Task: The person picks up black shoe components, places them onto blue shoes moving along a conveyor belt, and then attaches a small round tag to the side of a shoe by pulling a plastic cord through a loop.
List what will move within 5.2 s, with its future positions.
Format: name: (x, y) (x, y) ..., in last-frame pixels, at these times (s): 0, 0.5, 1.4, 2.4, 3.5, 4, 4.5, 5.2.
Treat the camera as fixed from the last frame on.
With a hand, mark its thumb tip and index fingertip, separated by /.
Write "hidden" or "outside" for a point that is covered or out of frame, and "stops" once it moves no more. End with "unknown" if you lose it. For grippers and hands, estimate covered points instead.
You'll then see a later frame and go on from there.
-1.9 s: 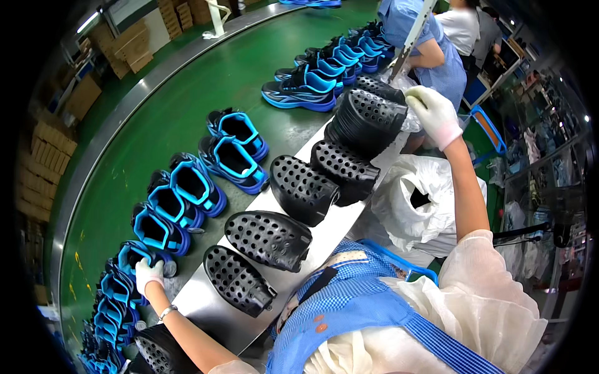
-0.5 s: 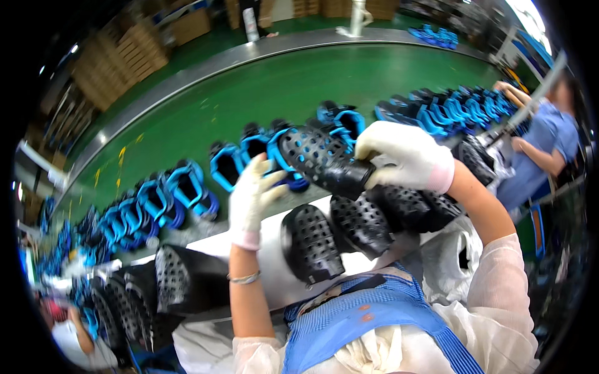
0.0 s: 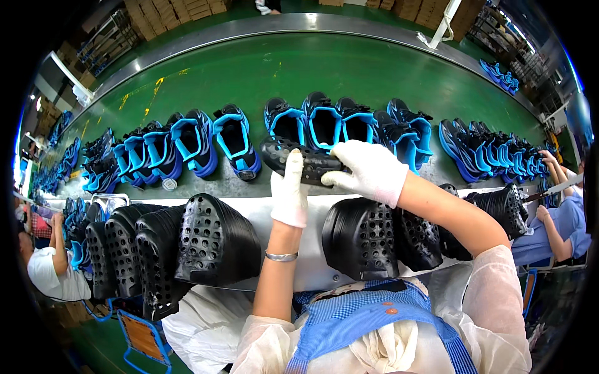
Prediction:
black perforated shoe insert: (301, 161) (303, 141) hidden hidden hidden hidden hidden hidden
black perforated shoe insert: (513, 209) (513, 209) (513, 209) (513, 209) (520, 217) (538, 224) (439, 187) (346, 155)
blue and black sneaker: (284, 122) (283, 127) (274, 130) (270, 128) stops
blue and black sneaker: (322, 122) (322, 122) (322, 122) (304, 128) hidden hidden (326, 115) (326, 115)
left hand: (295, 153)/(299, 148) (307, 164)/(298, 153) (306, 162)/(293, 170) (313, 147)/(302, 145) (291, 135)/(283, 120) (309, 145)/(298, 128) (412, 143)/(416, 139) (331, 129)/(338, 126)
right hand: (329, 181)/(342, 163) (319, 144)/(339, 138) (287, 146)/(283, 142) (532, 190)/(530, 188) (521, 233)/(527, 221) (539, 245)/(545, 240) (475, 232)/(485, 213) (372, 174)/(384, 159)

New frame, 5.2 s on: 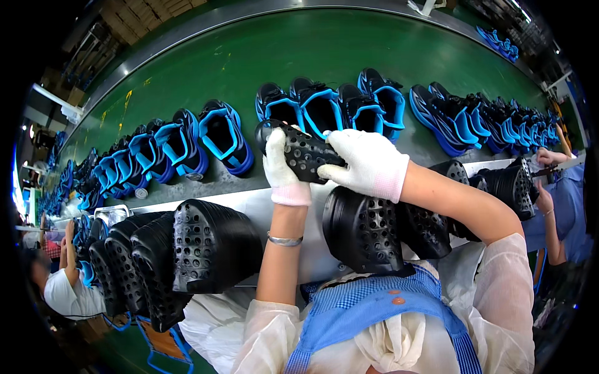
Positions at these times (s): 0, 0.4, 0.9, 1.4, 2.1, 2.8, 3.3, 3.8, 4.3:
black perforated shoe insert: (299, 151) (301, 130) hidden hidden hidden hidden hidden hidden hidden
black perforated shoe insert: hidden hidden hidden hidden (534, 181) (535, 181) (451, 158) (335, 141) (345, 118)
blue and black sneaker: (279, 107) (279, 113) (270, 118) (268, 115) (282, 128) stops
left hand: (274, 131)/(285, 124) (307, 156)/(299, 142) (316, 154)/(302, 152) (312, 153)/(301, 154) (290, 141)/(280, 124) (318, 162)/(315, 146) (416, 159)/(409, 131) (334, 143)/(345, 135) (354, 138)/(345, 131)
right hand: (323, 171)/(339, 150) (313, 127)/(336, 119) (283, 122)/(282, 120) (276, 121)/(274, 117) (543, 190)/(544, 186) (543, 199)/(548, 191) (484, 184)/(487, 155) (368, 165)/(386, 149) (353, 111)/(374, 107)

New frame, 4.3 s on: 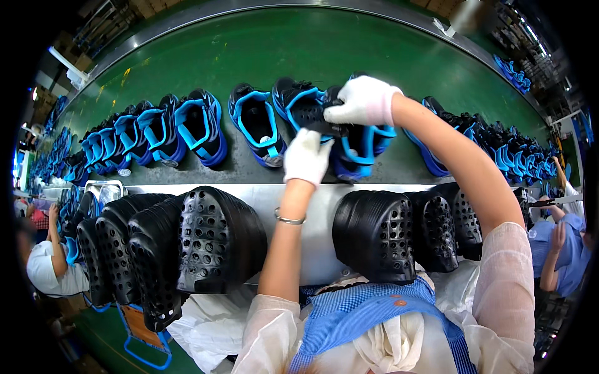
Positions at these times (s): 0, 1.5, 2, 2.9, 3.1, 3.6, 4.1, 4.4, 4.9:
black perforated shoe insert: (515, 222) (515, 222) (521, 219) (491, 186) (415, 190) (357, 167) hidden hidden hidden
blue and black sneaker: (301, 106) (283, 117) stops
blue and black sneaker: (354, 148) (354, 148) (354, 148) (354, 148) (354, 148) (354, 148) (335, 113) (331, 113) (342, 115)
left hand: (331, 142)/(323, 134) (284, 140)/(271, 128) (348, 161)/(343, 142) (421, 151)/(403, 124) (406, 148)/(416, 134) (328, 132)/(337, 133) (369, 153)/(358, 146) (367, 157)/(353, 160) (371, 154)/(352, 156)
right hand: (328, 114)/(353, 113) (463, 157)/(461, 153) (525, 244)/(532, 232) (508, 231)/(519, 210) (450, 225)/(453, 194) (379, 185)/(390, 174) (353, 132)/(352, 129) (347, 130)/(344, 128) (349, 120)/(351, 119)

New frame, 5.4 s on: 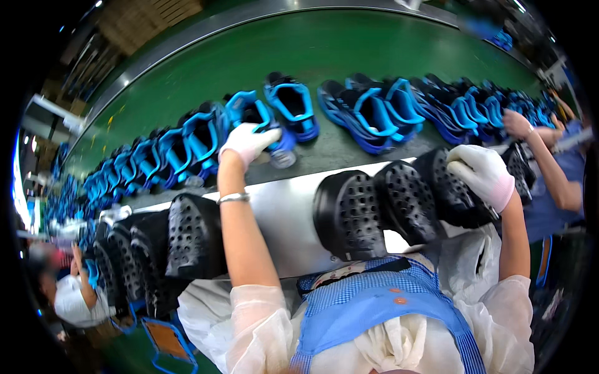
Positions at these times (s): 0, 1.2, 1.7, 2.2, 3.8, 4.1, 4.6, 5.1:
black perforated shoe insert: hidden (520, 161) (472, 120) (300, 139) hidden hidden hidden hidden
blue and black sneaker: (253, 118) (233, 132) (233, 132) (233, 132) (233, 132) (233, 132) hidden hidden
blue and black sneaker: (291, 107) (288, 124) (281, 113) (281, 113) (279, 117) (280, 116) (242, 114) (237, 122)
left hand: (279, 133)/(270, 143) (311, 147)/(300, 146) (356, 138)/(336, 109) (307, 144)/(318, 136) (324, 146)/(311, 148) (322, 146)/(310, 148) (264, 132)/(252, 120) (306, 137)/(296, 125)
right hand: (448, 165)/(449, 163) (525, 181)/(531, 170) (501, 158)/(509, 134) (331, 157)/(348, 142) (289, 120)/(291, 119) (291, 126)/(294, 125) (483, 153)/(481, 149) (536, 186)/(540, 173)

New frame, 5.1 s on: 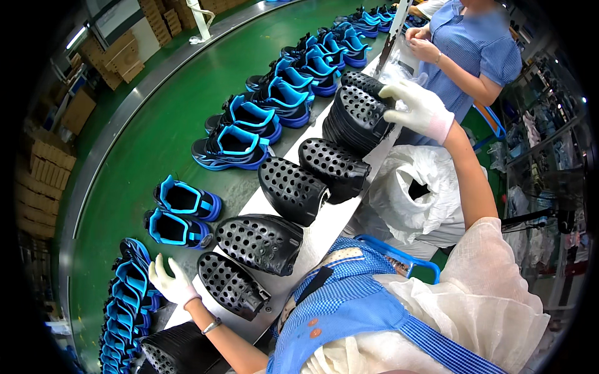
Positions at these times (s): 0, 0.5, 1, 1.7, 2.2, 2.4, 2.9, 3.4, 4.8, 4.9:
black perforated shoe insert: (365, 110) (367, 104) (369, 103) (228, 230) (182, 271) (178, 243) hidden hidden hidden hidden
blue and black sneaker: (178, 229) (178, 229) (178, 229) (178, 229) (178, 229) (178, 229) (160, 231) (161, 231) (152, 247) (147, 245)
left hand: (169, 260)/(159, 256) (175, 256)/(167, 251) (177, 260)/(171, 254) (156, 246)/(169, 210) (147, 276)/(155, 261) (162, 255)/(169, 244) (204, 231)/(200, 236) (206, 231)/(202, 238) (163, 266)/(150, 254) (164, 257)/(150, 242)
right hand: (392, 115)/(387, 95) (397, 122)/(392, 101) (394, 126)/(385, 99) (275, 242)/(231, 211) (192, 278)/(193, 255) (185, 250)/(185, 229) (171, 233)/(173, 229) (160, 234)/(168, 225) (387, 101)/(385, 99) (398, 87)/(398, 82)

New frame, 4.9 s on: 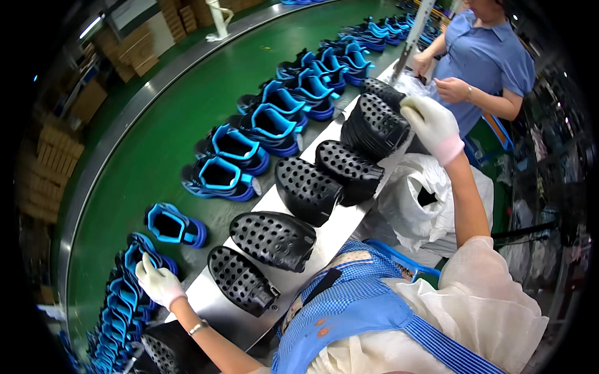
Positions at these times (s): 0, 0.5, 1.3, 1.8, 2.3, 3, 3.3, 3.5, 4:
black perforated shoe insert: (384, 92) (388, 94) (380, 73) (184, 257) (195, 230) hidden hidden hidden hidden
blue and black sneaker: (175, 225) (188, 216) (184, 221) (172, 215) (172, 215) (173, 215) (171, 216) (168, 218) (155, 237)
left hand: (160, 269)/(147, 254) (203, 230)/(195, 228) (197, 238)/(181, 228) (175, 269)/(179, 230) (201, 238)/(205, 232) (224, 220)/(218, 222) (218, 222)/(212, 221) (215, 222)/(211, 226) (179, 240)/(169, 240)
right hand: (404, 112)/(403, 106) (404, 112)/(405, 94) (398, 101)/(406, 82) (212, 261)/(201, 237) (202, 231)/(214, 212) (166, 218)/(176, 209) (157, 222)/(172, 213) (184, 228)/(190, 217) (352, 131)/(345, 122)

